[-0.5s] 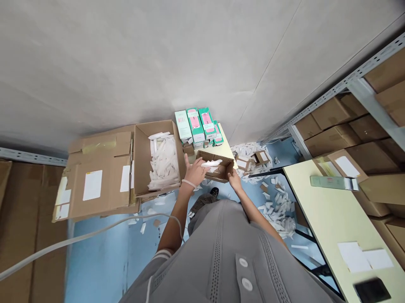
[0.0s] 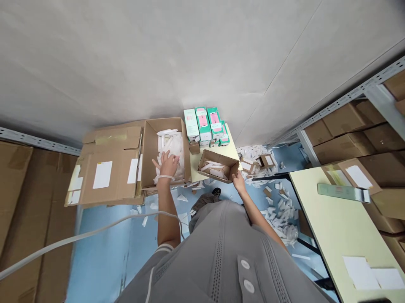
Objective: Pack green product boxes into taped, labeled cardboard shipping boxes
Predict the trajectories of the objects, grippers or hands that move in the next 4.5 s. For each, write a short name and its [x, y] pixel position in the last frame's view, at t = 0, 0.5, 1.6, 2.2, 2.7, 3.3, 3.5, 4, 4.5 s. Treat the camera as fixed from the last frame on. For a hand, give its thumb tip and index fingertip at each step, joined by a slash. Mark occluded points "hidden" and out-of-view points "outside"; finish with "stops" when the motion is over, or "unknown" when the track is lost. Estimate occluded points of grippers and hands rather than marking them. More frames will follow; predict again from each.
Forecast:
small cardboard shipping box: [218, 167] [218, 167] [219, 168] [218, 168] [218, 168] [219, 167] [226, 167] [265, 177] [341, 225]
right hand: [233, 175]/[234, 169] [233, 176]/[235, 169] [233, 177]/[234, 170] [233, 177]/[234, 170] [233, 177]/[235, 170] [234, 176]/[235, 170] [238, 178]/[240, 171] [273, 196]/[276, 190] [338, 247]/[342, 242]

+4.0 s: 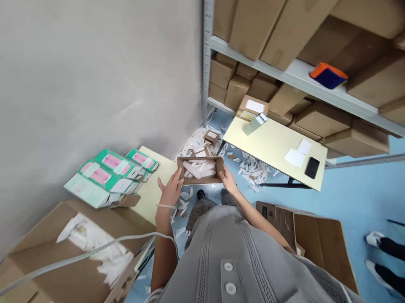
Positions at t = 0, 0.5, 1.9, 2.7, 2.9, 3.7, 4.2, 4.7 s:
small cardboard shipping box: [200, 170] [264, 152] [288, 140] [288, 140] [288, 140] [288, 140] [286, 146] [287, 142]
green and pink product box: [255, 125] [255, 125] [255, 122] [281, 111] [287, 120] [285, 142] [282, 147] [282, 144]
left hand: [182, 179]/[183, 168] [243, 155]/[242, 148] [261, 124]/[258, 116] [274, 104]/[266, 105] [283, 110]/[275, 111] [281, 132]/[274, 132] [274, 141]/[270, 141] [272, 140]/[271, 135]
right hand: [221, 173]/[220, 164] [274, 164]/[274, 157] [315, 148]/[312, 150] [309, 116]/[300, 114] [311, 124]/[302, 123] [302, 150]/[295, 153] [300, 154]/[296, 154] [304, 149]/[300, 146]

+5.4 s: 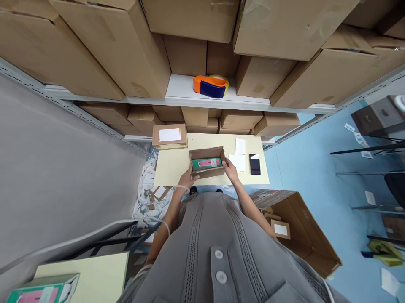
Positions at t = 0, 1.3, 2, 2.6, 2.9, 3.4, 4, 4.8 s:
left hand: [198, 177]/[192, 164] [191, 176]/[190, 170] [192, 173]/[191, 168] [192, 173]/[192, 167] [192, 170]/[191, 167] [191, 166]/[186, 168] [192, 166]/[183, 165] [200, 175]/[203, 160]
right hand: [223, 161]/[224, 158] [218, 169]/[219, 161] [220, 170]/[223, 159] [217, 169]/[216, 163] [218, 167]/[216, 163] [220, 161]/[223, 156] [201, 163]/[203, 152] [204, 172]/[203, 160]

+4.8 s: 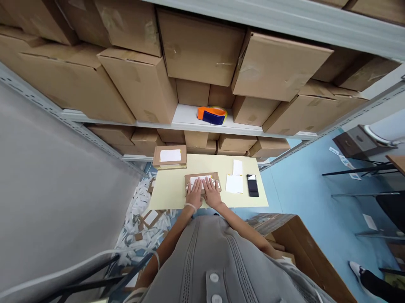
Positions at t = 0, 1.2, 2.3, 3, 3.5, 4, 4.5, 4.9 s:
orange and blue tape dispenser: [212, 115] [222, 148] [216, 172] [212, 176] [202, 177] [196, 179] stops
left hand: [199, 197]/[202, 181] [199, 192]/[203, 179] [200, 189]/[203, 179] [200, 172]/[201, 172] [187, 176]/[187, 177] [185, 182]/[185, 183] unknown
right hand: [204, 194]/[203, 181] [231, 137]/[227, 148] [218, 160]/[223, 170] [216, 164]/[218, 174] [207, 167]/[211, 174] [198, 169]/[205, 175] stops

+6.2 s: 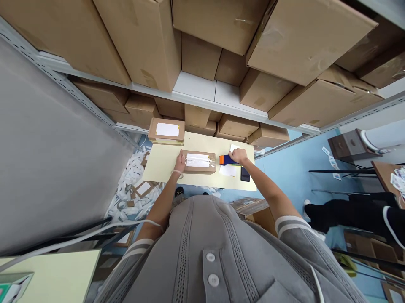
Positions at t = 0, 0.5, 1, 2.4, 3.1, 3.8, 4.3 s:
orange and blue tape dispenser: [230, 159] [226, 158] hidden [216, 91] stops

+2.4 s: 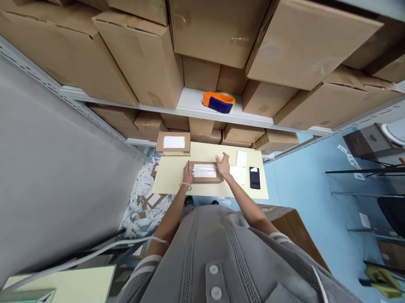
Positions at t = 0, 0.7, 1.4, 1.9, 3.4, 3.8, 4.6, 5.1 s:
small cardboard shipping box: [206, 172] [205, 172] [205, 172] [206, 172] [207, 174] [196, 163] [172, 136] [172, 136]
right hand: [218, 155]/[223, 151] [218, 167]/[218, 167] [219, 165]/[219, 167] [208, 172]/[221, 163] [218, 172]/[220, 173] [208, 158]/[213, 162] [185, 130]/[191, 135] [185, 128]/[190, 133]

